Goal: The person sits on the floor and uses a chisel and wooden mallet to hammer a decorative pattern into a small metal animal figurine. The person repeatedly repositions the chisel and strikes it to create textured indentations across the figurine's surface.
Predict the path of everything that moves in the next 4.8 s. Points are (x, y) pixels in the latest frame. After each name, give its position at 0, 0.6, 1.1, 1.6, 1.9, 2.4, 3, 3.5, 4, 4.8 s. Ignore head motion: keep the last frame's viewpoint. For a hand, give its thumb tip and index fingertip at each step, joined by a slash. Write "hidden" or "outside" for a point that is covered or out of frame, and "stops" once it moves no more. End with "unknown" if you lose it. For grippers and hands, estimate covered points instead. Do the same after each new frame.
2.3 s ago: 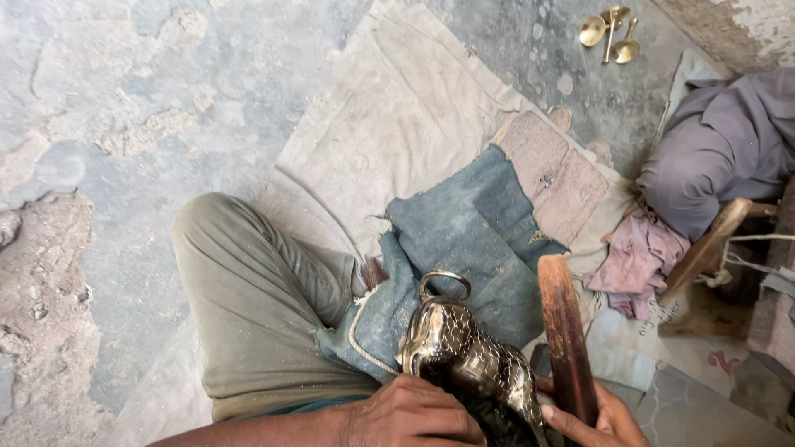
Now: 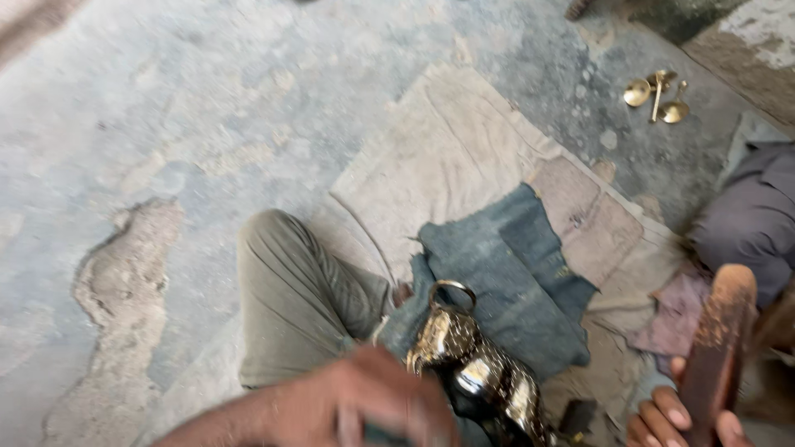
wooden mallet: (717, 360) outside (739, 290) (765, 307) (733, 261) (621, 336) (701, 286) (618, 359) (593, 360) (682, 360)
small metal chisel: hidden (465, 289) (478, 297) (476, 315) (474, 315) (468, 320) (460, 325) (458, 334) (448, 340) (441, 354)
left hand: outside (453, 317)/(471, 273) (464, 326)/(490, 283) (458, 337)/(485, 302) (456, 337)/(482, 302) (450, 343)/(476, 308) (446, 348)/(467, 310) (441, 355)/(461, 319) (439, 359)/(458, 324) (431, 376)/(446, 343)
right hand: (728, 410)/(672, 357) (781, 414)/(720, 426) (665, 358)/(678, 328) (681, 367)/(697, 323) (687, 356)/(697, 305) (679, 378)/(665, 323) (660, 375)/(659, 315) (708, 417)/(672, 345) (690, 428)/(638, 340) (675, 396)/(698, 338)

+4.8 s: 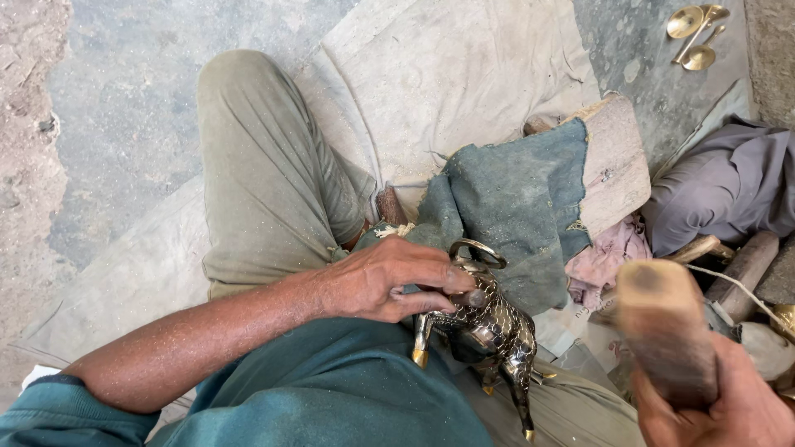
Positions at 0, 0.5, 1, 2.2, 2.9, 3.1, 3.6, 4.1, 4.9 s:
wooden mallet: (668, 335) (638, 325) (572, 330) (551, 313) (587, 329) (555, 326) (604, 320) (605, 301) (584, 308)
small metal chisel: (465, 298) (465, 300) (455, 299) (442, 295) (448, 303) (445, 301) (434, 281) (449, 277) (453, 291)
left hand: (449, 317)/(473, 289) (446, 316)/(469, 288) (442, 319)/(468, 294) (434, 316)/(450, 284) (431, 322)/(455, 294) (431, 323)/(453, 293) (432, 304)/(445, 285) (437, 298)/(459, 264) (435, 312)/(456, 283)
right hand: (649, 359)/(692, 323) (638, 367)/(657, 327) (643, 386)/(637, 322) (615, 373)/(628, 322) (628, 374)/(642, 329) (633, 398)/(621, 337) (634, 361)/(650, 333) (611, 348)/(640, 315) (615, 359)/(631, 311)

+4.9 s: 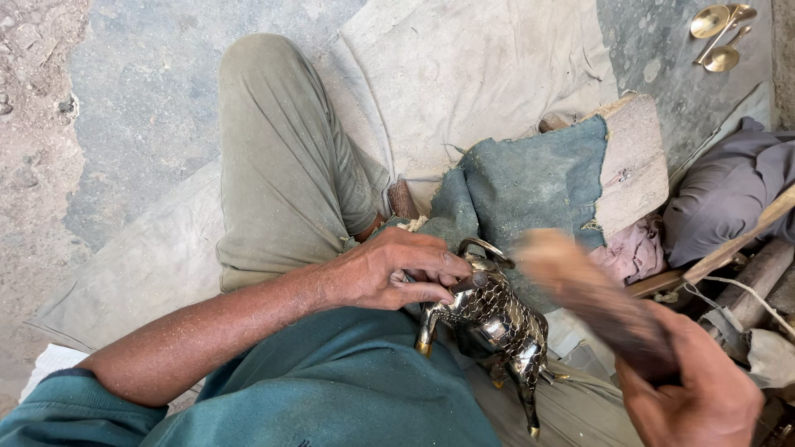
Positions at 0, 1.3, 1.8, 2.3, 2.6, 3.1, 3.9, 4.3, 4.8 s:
wooden mallet: (599, 304) (664, 298) (637, 298) (645, 306) (710, 271) (666, 291) (552, 316) (660, 306) (593, 312)
small metal chisel: (467, 283) (465, 289) (462, 291) (458, 289) (453, 281) (453, 290) (447, 293) (448, 297) (448, 302)
left hand: (448, 304)/(471, 275) (443, 307)/(469, 278) (441, 309)/(463, 282) (441, 308)/(461, 282) (439, 311)/(456, 272) (435, 316)/(455, 284) (434, 320)/(450, 286) (433, 324)/(451, 289) (432, 327)/(447, 295)
right hand: (629, 356)/(647, 309) (620, 325)/(641, 298) (617, 333)/(633, 299) (620, 335)/(637, 299) (608, 330)/(639, 297) (618, 333)/(638, 316) (616, 369)/(621, 318) (601, 345)/(614, 310) (602, 359)/(625, 327)

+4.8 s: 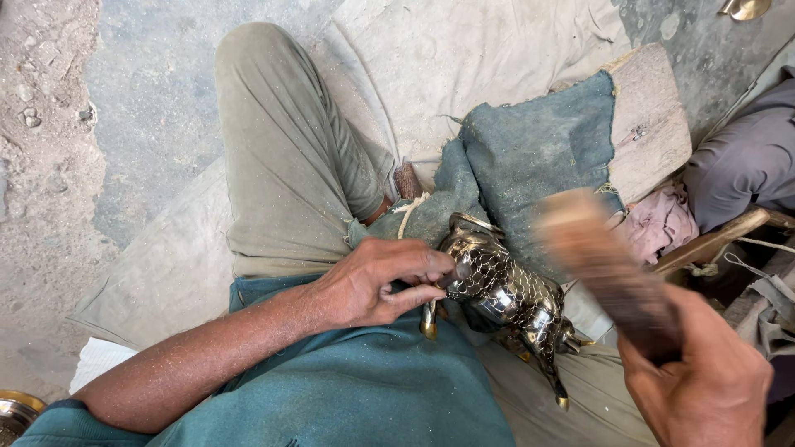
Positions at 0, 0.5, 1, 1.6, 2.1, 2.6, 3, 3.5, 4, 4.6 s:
wooden mallet: (611, 276) (729, 318) (589, 300) (694, 319) (597, 316) (632, 310) (563, 307) (693, 288) (585, 304) (688, 341)
small metal chisel: (453, 273) (457, 276) (457, 285) (461, 283) (455, 294) (459, 279) (460, 287) (450, 272) (458, 285) (388, 197)
left hand: (439, 300)/(451, 266) (438, 302)/(456, 265) (442, 304)/(456, 273) (441, 306)/(463, 273) (435, 310)/(456, 284) (442, 303)/(456, 268) (439, 308)/(459, 275) (439, 301)/(452, 266) (440, 309)/(456, 278) (397, 227)/(392, 192)
right hand: (625, 325)/(648, 288) (618, 316)/(643, 297) (638, 340)/(656, 302) (622, 341)/(651, 320) (612, 343)/(641, 306) (632, 341)/(660, 318) (617, 357)/(624, 315) (610, 335)/(636, 314) (613, 339)/(633, 304) (602, 368)/(628, 337)

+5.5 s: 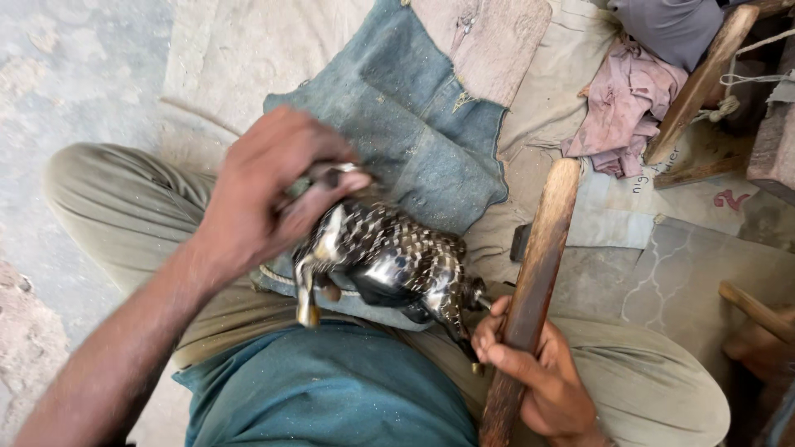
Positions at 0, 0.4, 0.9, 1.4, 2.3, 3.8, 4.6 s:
wooden mallet: (532, 298) (500, 274) (553, 268) (518, 253) (425, 244) hidden (723, 268)
small metal chisel: (304, 184) (459, 70) (325, 319) (375, 307) (379, 410) (320, 222) (418, 192)
brass bull figurine: (388, 255) (423, 202) (430, 199) (436, 199) (430, 194) (407, 213) (407, 213)
thin white rope: (276, 277) (276, 277) (373, 289) (283, 268) (305, 306) (343, 306) (343, 306)
left hand: (353, 184)/(344, 160) (470, 103)/(471, 72) (348, 304)/(357, 276) (368, 304)/(385, 276) (395, 394)/(422, 361) (307, 243)/(327, 220) (402, 217)/(424, 175)
right hand: (497, 354)/(494, 311) (460, 350)/(457, 303) (480, 316)/(497, 288) (454, 311)/(471, 282) (411, 331)/(416, 278) (590, 422)/(596, 358) (572, 342)/(608, 310)

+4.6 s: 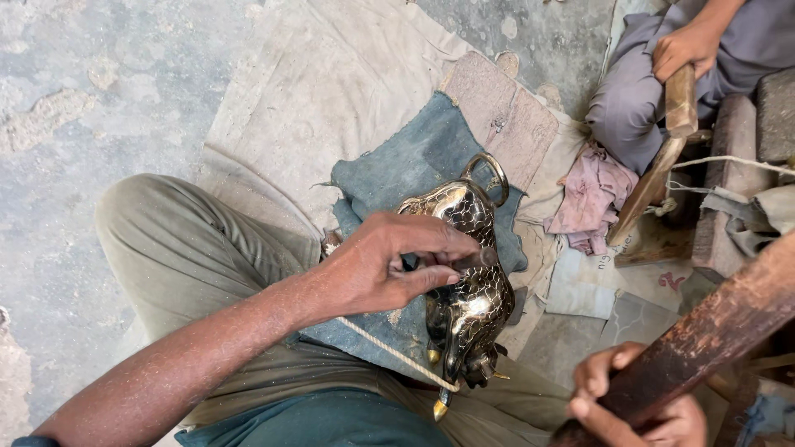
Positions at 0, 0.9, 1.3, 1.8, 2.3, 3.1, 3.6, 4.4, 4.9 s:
wooden mallet: (696, 341) (619, 275) (697, 253) (640, 286) (599, 290) (668, 302) (603, 303) (693, 328) (614, 309)
small metal chisel: (470, 261) (483, 259) (477, 249) (485, 267) (485, 268) (487, 281) (481, 283) (488, 292) (487, 290)
left hand: (453, 281)/(477, 248) (463, 282)/(486, 244) (465, 278)/(485, 238) (464, 287)/(487, 251) (467, 289)/(488, 254) (468, 294)/(487, 267) (466, 296)/(487, 269) stops
right hand: (575, 403)/(609, 374) (669, 339)/(670, 280) (642, 316)/(670, 282) (663, 338)/(671, 283) (655, 353)/(656, 295) (670, 345)/(688, 313) (664, 356)/(676, 317) (658, 348)/(675, 330) (668, 363)/(682, 321)

